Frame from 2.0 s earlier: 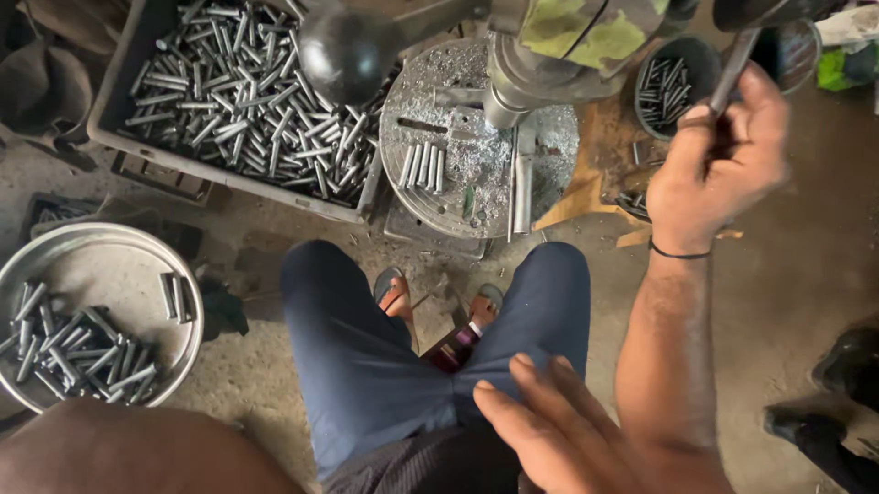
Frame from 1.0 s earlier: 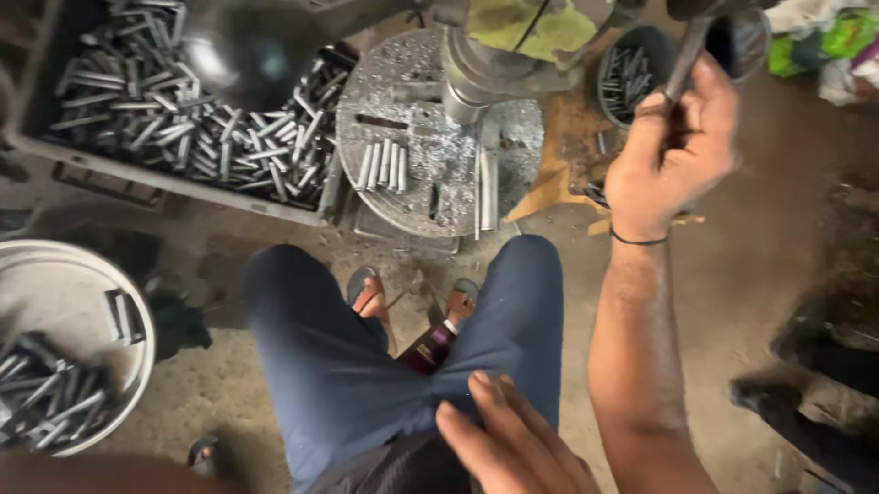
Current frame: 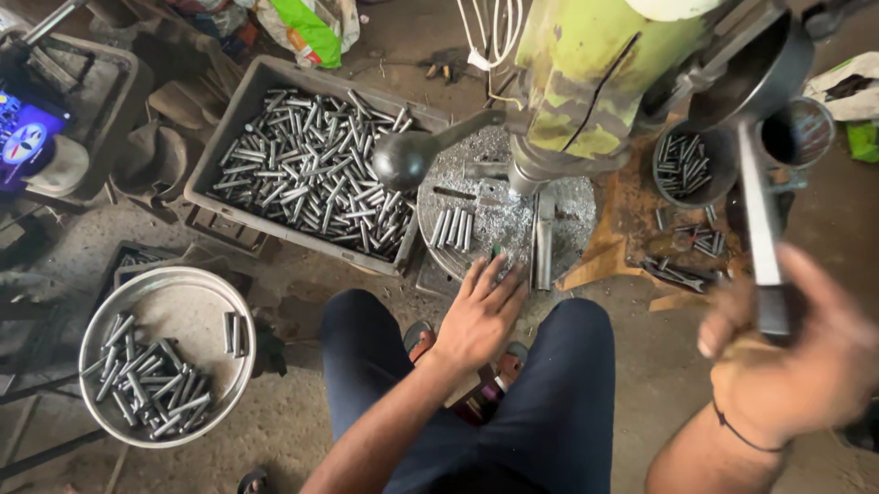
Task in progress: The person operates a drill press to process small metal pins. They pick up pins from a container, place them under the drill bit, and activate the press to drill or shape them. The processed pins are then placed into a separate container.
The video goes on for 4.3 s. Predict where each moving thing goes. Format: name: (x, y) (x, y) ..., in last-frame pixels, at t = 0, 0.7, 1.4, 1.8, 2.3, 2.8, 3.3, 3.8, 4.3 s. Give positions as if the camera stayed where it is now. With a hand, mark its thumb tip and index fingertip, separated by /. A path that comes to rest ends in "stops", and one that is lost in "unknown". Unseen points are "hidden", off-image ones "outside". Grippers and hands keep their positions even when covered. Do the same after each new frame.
drill press feed handle: (758, 206) (855, 62) stops
steel tube tool: (544, 254) (612, 254) (689, 290) (582, 274) (614, 296) (546, 247) (555, 251) stops
long thin metal rod: (533, 244) (552, 229) (539, 205) (516, 201) (574, 203) (539, 237) stops
small steel pin: (437, 228) (437, 228) (437, 228) (437, 228) (437, 228) (437, 228) (461, 193) (484, 198) hidden
left hand: (509, 315)/(521, 285) (577, 312)/(597, 299) (606, 240)/(597, 224) (587, 231)/(581, 216) (639, 254)/(662, 228) (466, 259)/(469, 244) (445, 205)/(448, 197) (481, 214)/(484, 161) (478, 151)/(475, 143)
right hand: (818, 310)/(779, 262) (610, 298)/(599, 282) (637, 284)/(639, 281) (568, 282)/(577, 271) (621, 279)/(611, 277) (542, 262)/(551, 239) (590, 275)/(599, 258) (604, 272)/(611, 259) (779, 227)/(790, 215)

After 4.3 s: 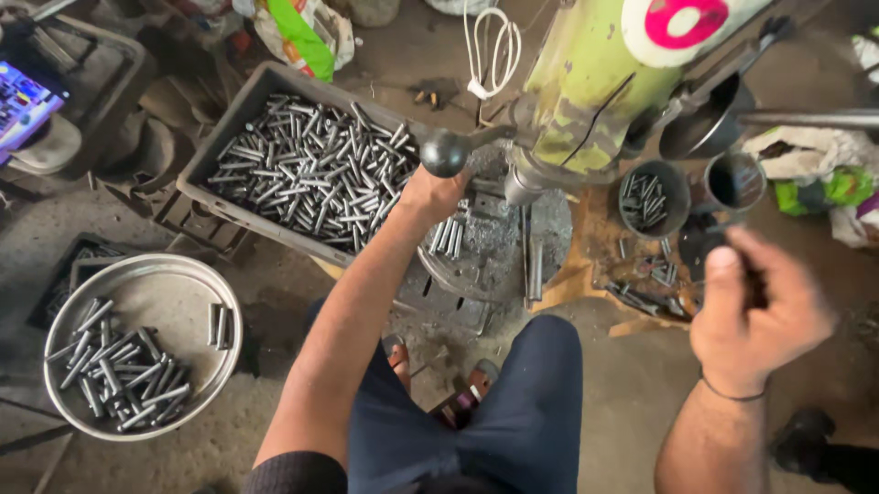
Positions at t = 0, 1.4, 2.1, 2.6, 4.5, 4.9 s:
drill press feed handle: (810, 119) (810, 119) (700, 181) (692, 192) hidden hidden
left hand: (465, 174)/(462, 166) (451, 192)/(453, 188) (493, 247)/(472, 188) (489, 241)/(476, 205) (495, 244)/(480, 215) (494, 246)/(479, 216)
right hand: (729, 256)/(737, 247) (679, 243)/(692, 230) (665, 214)/(711, 164) (680, 224)/(673, 241) unknown

